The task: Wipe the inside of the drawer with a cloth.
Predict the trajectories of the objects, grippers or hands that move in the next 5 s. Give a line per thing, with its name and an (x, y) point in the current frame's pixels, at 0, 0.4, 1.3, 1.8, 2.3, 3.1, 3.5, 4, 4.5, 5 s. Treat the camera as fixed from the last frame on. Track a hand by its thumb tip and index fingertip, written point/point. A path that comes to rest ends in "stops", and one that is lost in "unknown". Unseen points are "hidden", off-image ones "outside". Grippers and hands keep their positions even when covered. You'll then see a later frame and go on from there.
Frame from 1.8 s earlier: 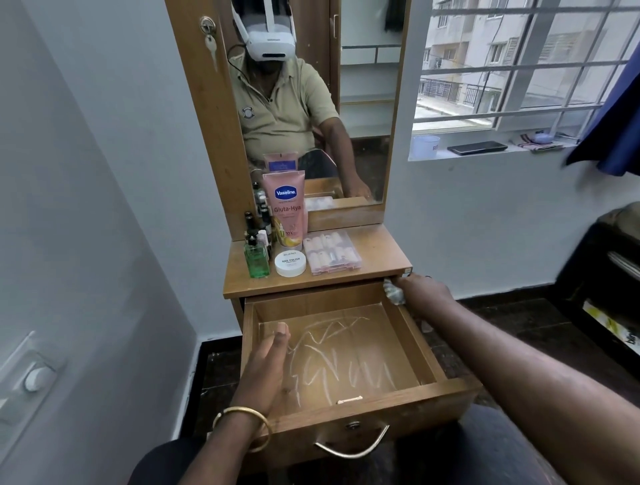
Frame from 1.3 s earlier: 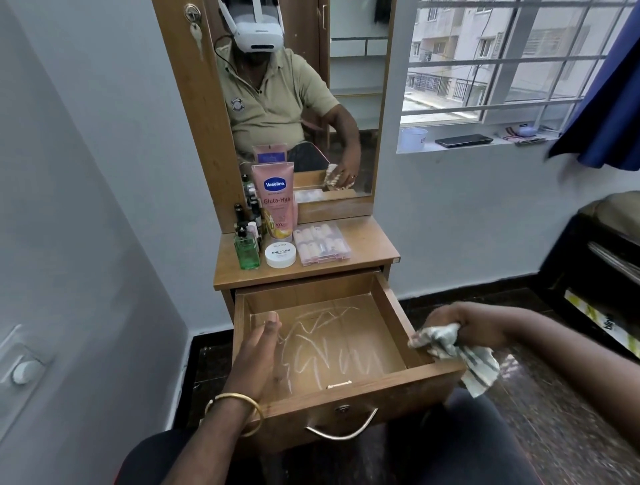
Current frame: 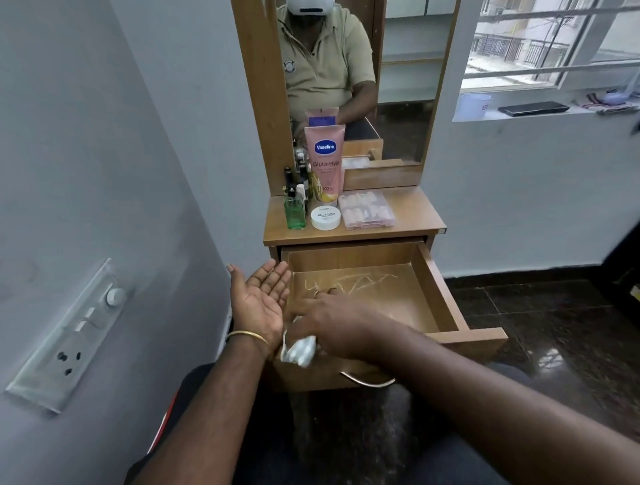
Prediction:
green and white checked cloth: (299, 347) (470, 333) (378, 271) (314, 276) (322, 284) (309, 285) (302, 285) (389, 273) (303, 285) (371, 285)
left hand: (233, 261)/(278, 259) (238, 262)/(283, 260) (246, 263)/(290, 263) (248, 262)/(293, 262) (249, 262)/(294, 263) (250, 263)/(294, 264) (246, 262)/(284, 261) (251, 259)/(281, 264) stops
right hand: (314, 336)/(286, 337) (479, 335)/(458, 330) (394, 268)/(393, 270) (328, 275)/(328, 277) (336, 282)/(325, 279) (349, 280)/(354, 278) (324, 294)/(302, 278) (396, 286)/(394, 280) (320, 303)/(315, 282) (386, 291)/(374, 281)

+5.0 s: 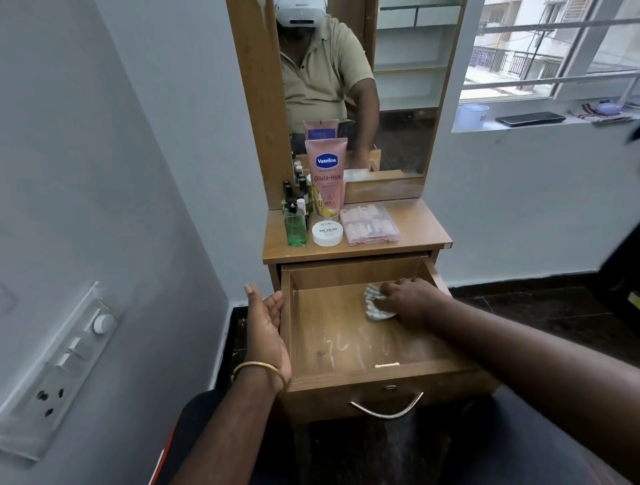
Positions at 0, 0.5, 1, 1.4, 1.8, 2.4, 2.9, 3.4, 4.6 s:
green and white checked cloth: (376, 303) (349, 355) (363, 324) (339, 336) (315, 349) (389, 308) (364, 346) hidden (309, 366)
right hand: (392, 309)/(379, 298) (333, 328)/(344, 325) (374, 322)/(356, 316) (376, 327)/(379, 319) (329, 343)/(316, 334) (365, 339)/(367, 336) (372, 354)/(355, 349) (354, 333)/(359, 330) (312, 366)/(301, 362)

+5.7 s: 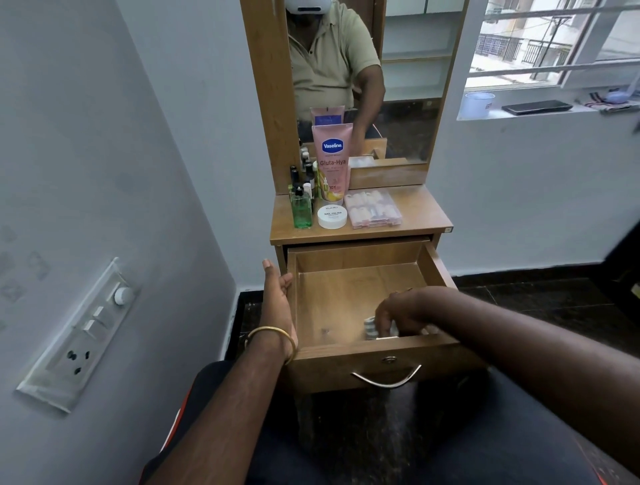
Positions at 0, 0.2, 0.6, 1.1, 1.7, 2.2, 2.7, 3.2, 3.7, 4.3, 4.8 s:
green and white checked cloth: (376, 328) (393, 326) (401, 290) (426, 279) (436, 269) (439, 317) (442, 323) (351, 334) (319, 336) (446, 318) (453, 235)
left hand: (268, 256)/(296, 270) (266, 256)/(296, 271) (268, 257)/(296, 271) (268, 256)/(298, 270) (268, 256)/(296, 270) (268, 258)/(296, 271) (269, 259)/(297, 271) (267, 256)/(300, 270) (254, 261)/(291, 272) (261, 259)/(292, 271) (275, 251)/(299, 266)
right hand: (400, 334)/(381, 338) (418, 330)/(404, 334) (406, 288)/(403, 282) (441, 320)/(441, 315) (426, 305)/(416, 294) (432, 320)/(420, 327) (418, 330)/(418, 330) (339, 338)/(325, 338) (336, 328)/(306, 335) (449, 304)/(425, 318) (442, 225)/(434, 226)

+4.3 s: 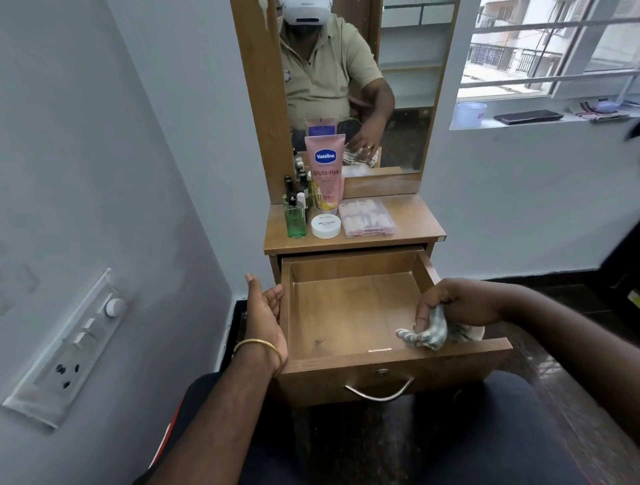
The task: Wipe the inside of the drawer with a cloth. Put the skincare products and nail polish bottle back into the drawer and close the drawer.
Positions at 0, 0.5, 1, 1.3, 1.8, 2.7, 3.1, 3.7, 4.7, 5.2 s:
green and white checked cloth: (435, 331) (436, 253) (420, 196) (406, 203) stops
clear plastic box of pink nails: (366, 218) (366, 218) (366, 218) (366, 218) (366, 218) (369, 216) (372, 231) (396, 314) (408, 333) (408, 333)
left hand: (252, 271)/(284, 283) (266, 264)/(291, 277) (270, 266)/(302, 275) (269, 266)/(302, 278) (354, 238)/(354, 243) (377, 247)/(376, 256) (361, 244)/(354, 244) (373, 304)/(375, 291) (359, 280)/(356, 274) (334, 268)/(329, 259)
right hand: (441, 315)/(417, 329) (433, 236)/(425, 237) (428, 185)/(414, 178) (413, 191)/(407, 179) (367, 231)/(354, 184) (375, 234)/(349, 182) (365, 258)/(358, 188) (403, 295)/(405, 280) (350, 254)/(366, 244) (317, 233)/(339, 210)

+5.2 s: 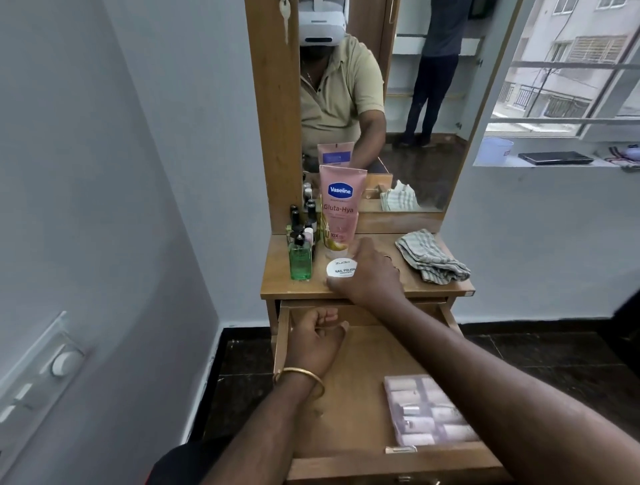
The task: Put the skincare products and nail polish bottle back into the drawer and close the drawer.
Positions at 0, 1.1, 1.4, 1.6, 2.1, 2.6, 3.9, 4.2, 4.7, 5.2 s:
round white nail polish remover jar: (342, 271) (420, 405) stops
pink Vaseline tube: (340, 209) (340, 209) (338, 211) (343, 215) (400, 273) (394, 334) (391, 339) stops
small pink bottle with white cap: hidden hidden hidden hidden (353, 220) (353, 220) (344, 220) (355, 223) (402, 338) (413, 362)
left hand: (344, 322)/(338, 310) (348, 333)/(343, 320) (351, 331)/(345, 317) (353, 331)/(344, 314) (330, 309)/(325, 298) (344, 324)/(349, 331) (379, 367)/(347, 316) (379, 363)/(345, 313) (371, 344)/(377, 350) (393, 372)/(398, 371)
right hand: (326, 279)/(353, 252) (359, 262)/(381, 230) (342, 189)/(352, 165) (358, 184)/(361, 185) (458, 258)/(458, 266) (430, 342)/(439, 336) (353, 214)/(348, 194) (358, 208)/(358, 199) (423, 310)/(433, 313) (432, 337)/(435, 340)

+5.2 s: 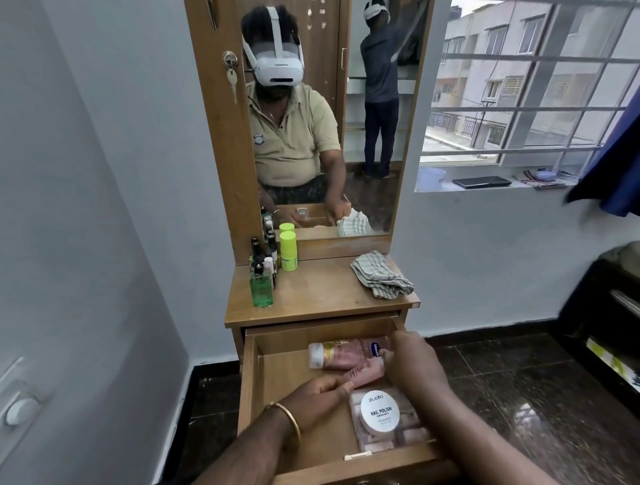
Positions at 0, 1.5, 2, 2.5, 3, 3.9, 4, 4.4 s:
left hand: (351, 384)/(357, 382) (364, 407)/(356, 379) (358, 419)/(354, 385) (348, 416)/(348, 392) (354, 414)/(350, 370) (358, 421)/(352, 372) (359, 421)/(353, 374) (346, 411)/(347, 373)
right hand: (385, 348)/(388, 350) (384, 372)/(375, 369) (380, 371)/(375, 363) (383, 371)/(372, 359) (384, 355)/(371, 352) (394, 371)/(379, 363) (390, 364)/(379, 363) (388, 348)/(370, 339)

